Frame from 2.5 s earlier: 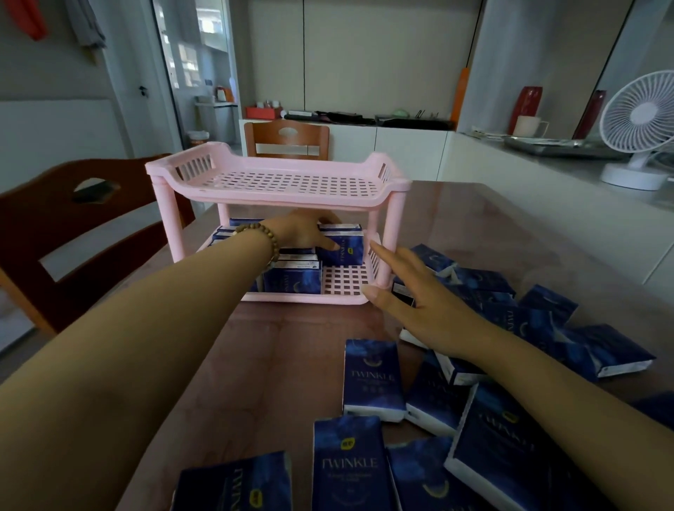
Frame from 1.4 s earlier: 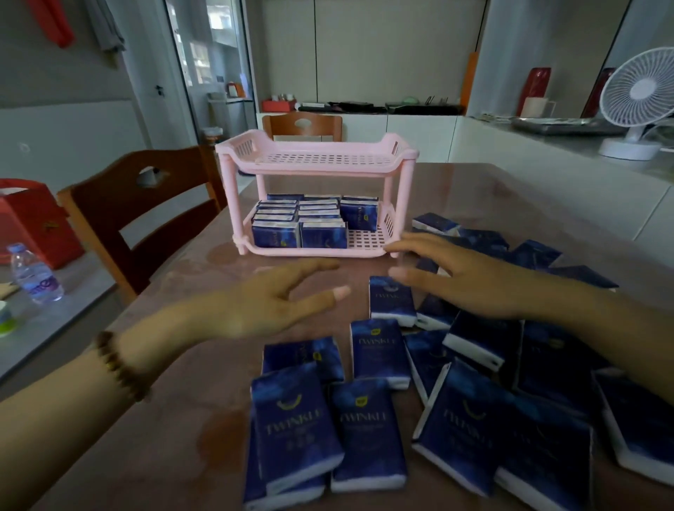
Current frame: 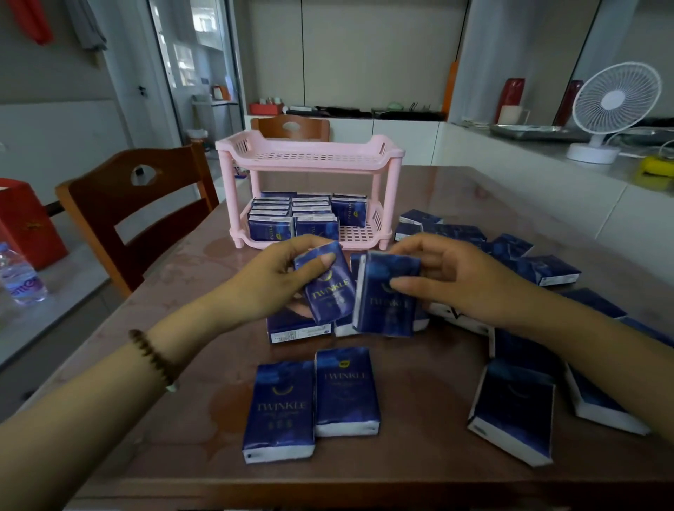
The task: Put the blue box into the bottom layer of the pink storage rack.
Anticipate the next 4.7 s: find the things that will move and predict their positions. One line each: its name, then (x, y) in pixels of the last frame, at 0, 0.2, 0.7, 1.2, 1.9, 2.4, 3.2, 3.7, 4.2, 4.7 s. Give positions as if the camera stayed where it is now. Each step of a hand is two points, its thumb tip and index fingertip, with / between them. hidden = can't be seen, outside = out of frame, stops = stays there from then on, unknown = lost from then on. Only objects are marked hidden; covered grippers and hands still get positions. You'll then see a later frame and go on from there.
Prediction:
blue Twinkle box: (326, 282) (344, 269) (361, 245) (367, 257) (347, 187) (353, 188) (352, 208) stops
blue Twinkle box: (386, 294) (365, 272) (373, 265) (370, 279) (352, 200) (356, 200) (353, 221) stops
blue Twinkle box: (348, 327) (348, 327) (348, 327) (348, 327) (348, 327) (348, 327) (348, 327) (348, 327) (352, 308) (346, 270)
blue Twinkle box: (461, 317) (461, 317) (461, 317) (461, 317) (461, 317) (461, 317) (461, 317) (461, 317) (443, 295) (445, 264)
left hand: (331, 255)/(344, 255) (370, 235)/(357, 243) (373, 278)/(378, 247) (363, 287)/(374, 264) (346, 198)/(347, 188) (354, 192)/(353, 176) (348, 216)/(347, 200) (345, 214)/(343, 201) (365, 315)/(339, 295) (354, 271)/(337, 259)
right hand: (396, 288)/(385, 264) (372, 260)/(377, 238) (378, 284)/(371, 246) (380, 290)/(375, 257) (383, 229)/(384, 185) (377, 243)/(379, 193) (378, 243)/(379, 196) (386, 234)/(383, 197) (432, 271)/(461, 269) (440, 246)/(446, 235)

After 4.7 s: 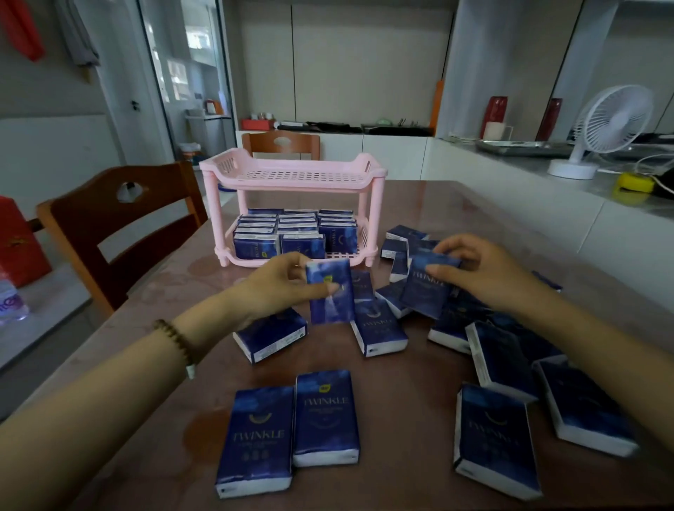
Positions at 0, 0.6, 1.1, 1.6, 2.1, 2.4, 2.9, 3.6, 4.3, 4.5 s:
blue Twinkle box: (330, 290) (363, 264) (381, 270) (321, 212) (343, 207) (346, 212) (348, 213) (339, 236) stops
blue Twinkle box: (429, 282) (381, 277) (386, 292) (324, 228) (345, 219) (346, 225) (348, 226) (341, 248) stops
left hand: (337, 291)/(322, 279) (368, 293)/(377, 254) (377, 297)/(379, 270) (316, 223)/(317, 213) (341, 217)/(344, 204) (344, 223)/(346, 204) (343, 222)/(342, 213) (334, 250)/(330, 215) (333, 233)/(318, 216) (320, 201)/(317, 196)
right hand: (422, 266)/(429, 254) (386, 279)/(378, 233) (395, 302)/(390, 262) (375, 243)/(368, 208) (369, 257)/(366, 221) (364, 263)/(362, 224) (365, 263)/(363, 226) (360, 239)/(362, 221) (344, 234)/(336, 216) (345, 222)/(338, 208)

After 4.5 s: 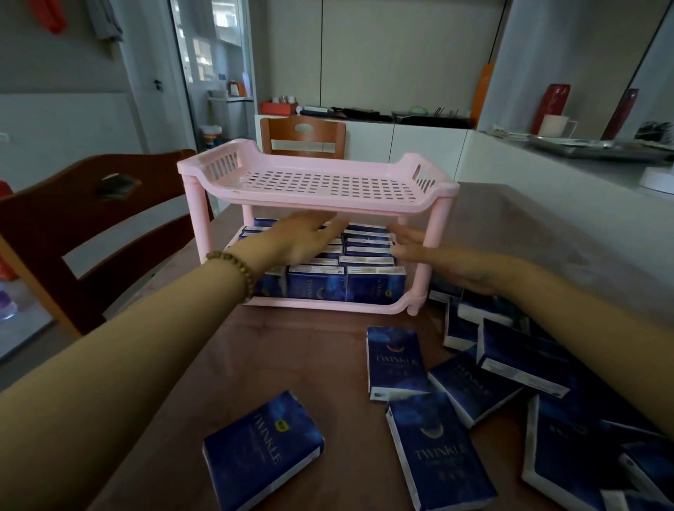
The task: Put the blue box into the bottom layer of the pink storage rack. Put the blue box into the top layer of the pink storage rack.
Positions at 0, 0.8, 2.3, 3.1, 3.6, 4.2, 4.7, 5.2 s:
blue Twinkle box: (262, 450) (262, 450) (265, 415) (264, 113) (264, 146) stops
blue Twinkle box: (396, 362) (396, 362) (393, 365) (320, 118) (301, 146) stops
left hand: (349, 218)/(344, 207) (337, 229)/(319, 221) (278, 421)/(279, 380) (263, 84)/(269, 79) (258, 127)/(261, 123) (262, 134)/(268, 125) (264, 138)/(266, 123) (264, 127)/(266, 105)
right hand: (385, 256)/(374, 230) (378, 277)/(368, 243) (373, 373)/(373, 330) (303, 108)/(285, 74) (291, 138)/(279, 118) (290, 143)/(280, 130) (286, 147)/(280, 128) (287, 132)/(287, 107)

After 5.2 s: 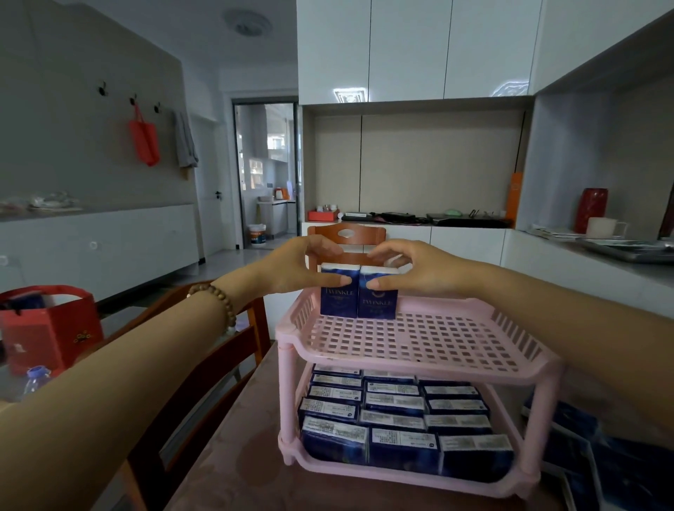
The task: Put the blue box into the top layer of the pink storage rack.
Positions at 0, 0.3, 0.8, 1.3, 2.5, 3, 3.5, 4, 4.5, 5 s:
blue Twinkle box: (378, 293) (380, 323) (380, 323) (380, 323) (380, 323) (380, 323) (376, 326) (398, 314) (392, 303) (402, 283)
blue Twinkle box: hidden hidden hidden hidden (356, 481) (308, 301) (307, 277) (315, 275) (311, 266) (327, 289)
blue Twinkle box: outside outside outside outside (459, 480) (364, 301) (352, 270) (358, 268) (350, 253) (373, 287)
left hand: (344, 277)/(343, 254) (369, 310)/(375, 278) outside unknown
right hand: (367, 283)/(363, 255) (391, 294)/(371, 254) outside unknown

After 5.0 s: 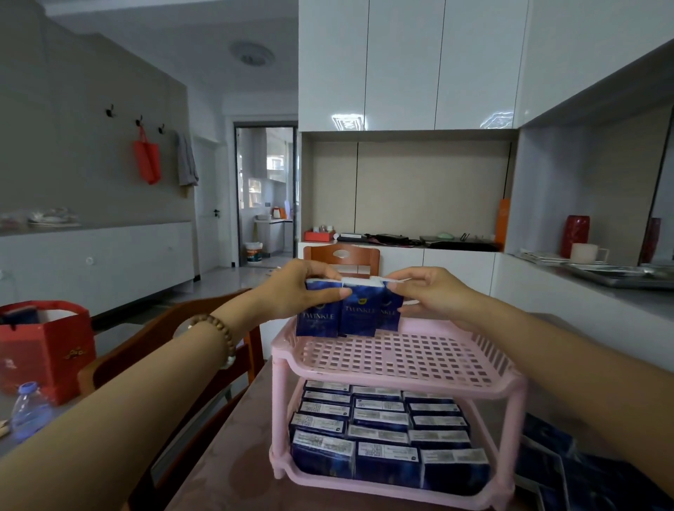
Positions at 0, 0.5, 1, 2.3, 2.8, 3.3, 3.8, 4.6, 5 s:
blue Twinkle box: (330, 311) (330, 299) (330, 288) (332, 288) (335, 294) stops
blue Twinkle box: (389, 305) (370, 293) stops
blue Twinkle box: (319, 309) (327, 318) (325, 318) (330, 318) (333, 309) stops
blue Twinkle box: (361, 308) (364, 321) (363, 321) (370, 322) (370, 312) stops
blue Twinkle box: outside outside outside outside outside outside outside outside (371, 414)
blue Twinkle box: hidden hidden hidden hidden hidden hidden outside outside (474, 456)
left hand: (345, 289)/(344, 288) (350, 305)/(352, 293) (330, 316)/(334, 291) (336, 309)/(334, 279) (362, 316)/(353, 277) outside/(518, 433) outside outside (367, 401)/(378, 387)
right hand: (387, 286)/(382, 280) (361, 307)/(358, 291) (361, 319)/(357, 293) (357, 321)/(356, 289) (404, 309)/(393, 262) outside/(615, 496) outside outside (481, 441)/(463, 379)

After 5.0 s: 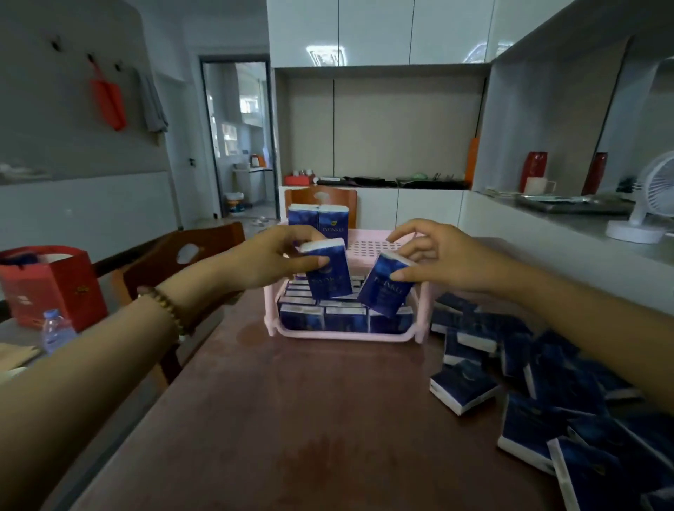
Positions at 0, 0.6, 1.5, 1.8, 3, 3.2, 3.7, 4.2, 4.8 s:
blue Twinkle box: (327, 269) (298, 218) (302, 232) stops
blue Twinkle box: (386, 283) (344, 223) (332, 233) stops
blue Twinkle box: (463, 386) (463, 386) (463, 386) (463, 386) (463, 386) (463, 386) (463, 386) (459, 390) (441, 372)
blue Twinkle box: (532, 432) (532, 432) (532, 432) (532, 432) (532, 432) (532, 432) (532, 432) (531, 435) (518, 408)
left hand: (323, 257)/(331, 251) (296, 208)/(295, 200) (295, 226)/(296, 211) (296, 226)/(295, 208) (343, 253)/(343, 227) (369, 287)/(368, 260) (471, 374)/(455, 352) (478, 402)/(475, 387) (453, 374)/(451, 352)
right hand: (391, 275)/(384, 244) (345, 216)/(341, 199) (332, 226)/(329, 209) (330, 228)/(330, 208) (393, 238)/(390, 220) (424, 272)/(415, 252) (506, 371)/(492, 354) (535, 429)/(507, 397) (506, 402)/(490, 365)

